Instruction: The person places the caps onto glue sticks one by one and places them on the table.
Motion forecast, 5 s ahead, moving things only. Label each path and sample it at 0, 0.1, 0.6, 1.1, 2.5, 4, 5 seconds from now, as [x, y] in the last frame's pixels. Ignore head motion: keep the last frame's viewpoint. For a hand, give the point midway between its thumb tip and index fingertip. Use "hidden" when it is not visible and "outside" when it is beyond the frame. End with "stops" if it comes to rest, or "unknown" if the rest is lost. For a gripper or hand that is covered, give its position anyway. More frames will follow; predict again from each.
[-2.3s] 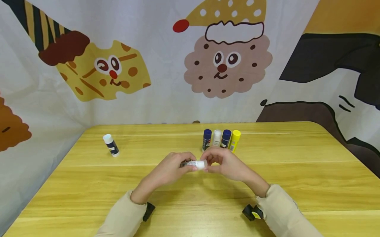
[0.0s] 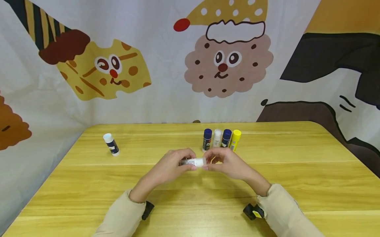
white glue stick: [192, 162] [192, 162] [192, 162] [192, 162] [198, 162] [224, 163] [237, 164]
translucent glue stick cap: [201, 162] [201, 162] [202, 162] [202, 161] [210, 155] [230, 152] [240, 153]
left hand: [197, 166] [197, 166] [197, 165] [198, 165] [195, 163] [187, 159] [179, 158]
right hand: [204, 166] [204, 166] [204, 166] [204, 164] [210, 158] [230, 154] [240, 154]

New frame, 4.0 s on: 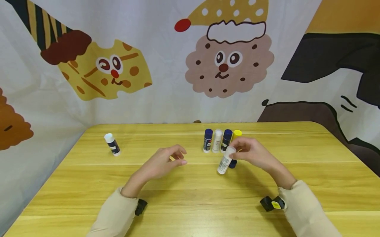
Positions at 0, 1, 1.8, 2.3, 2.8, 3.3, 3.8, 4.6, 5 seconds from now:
white glue stick: [225, 163] [238, 164] [243, 159] [244, 154] [244, 150] [244, 147] [243, 145] stops
translucent glue stick cap: [230, 152] [241, 153] [246, 149] [247, 144] [247, 141] [247, 138] stops
left hand: [188, 159] [179, 158] [163, 155] [155, 154] [148, 154] [142, 153] [137, 154] [127, 154] [123, 154]
right hand: [230, 154] [241, 154] [246, 150] [247, 146] [248, 142] [248, 139] [247, 137] [248, 136] [252, 136]

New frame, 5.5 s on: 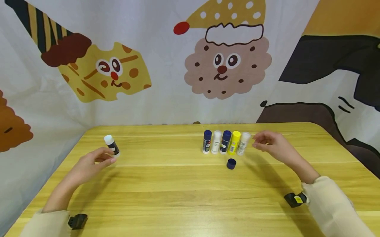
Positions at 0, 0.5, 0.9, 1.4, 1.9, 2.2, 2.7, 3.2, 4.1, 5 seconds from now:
left hand: [116, 157] [112, 157] [110, 155] [109, 150] [107, 146] [107, 145] [109, 143] [110, 143] [113, 142] [114, 144]
right hand: [254, 142] [250, 150] [246, 156] [240, 160] [236, 163] [235, 163] stops

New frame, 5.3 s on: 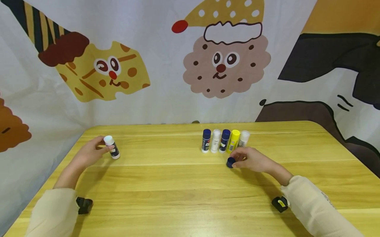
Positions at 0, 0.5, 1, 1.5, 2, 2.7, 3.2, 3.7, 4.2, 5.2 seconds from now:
navy glue stick with red label: [112, 147] [118, 149] [122, 152] [128, 154] [131, 155] [139, 153] [146, 152] [154, 154] [166, 158] [182, 164]
navy glue stick cap: [231, 163] [231, 162] [232, 162] [232, 161] [233, 160] [230, 157] [227, 155] [223, 156] [219, 156] [207, 161]
left hand: [114, 144] [119, 146] [125, 148] [132, 151] [137, 151] [146, 152] [153, 153] [160, 154] [171, 160] [188, 165]
right hand: [232, 163] [233, 163] [233, 162] [234, 162] [234, 162] [230, 159] [226, 156] [223, 157] [218, 159] [205, 162]

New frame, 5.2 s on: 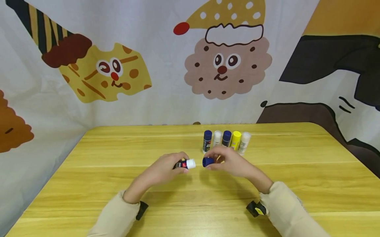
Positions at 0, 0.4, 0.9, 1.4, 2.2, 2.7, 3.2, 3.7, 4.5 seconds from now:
navy glue stick with red label: [183, 165] [187, 165] [189, 165] [190, 166] stops
left hand: [189, 166] [193, 167] [195, 168] stops

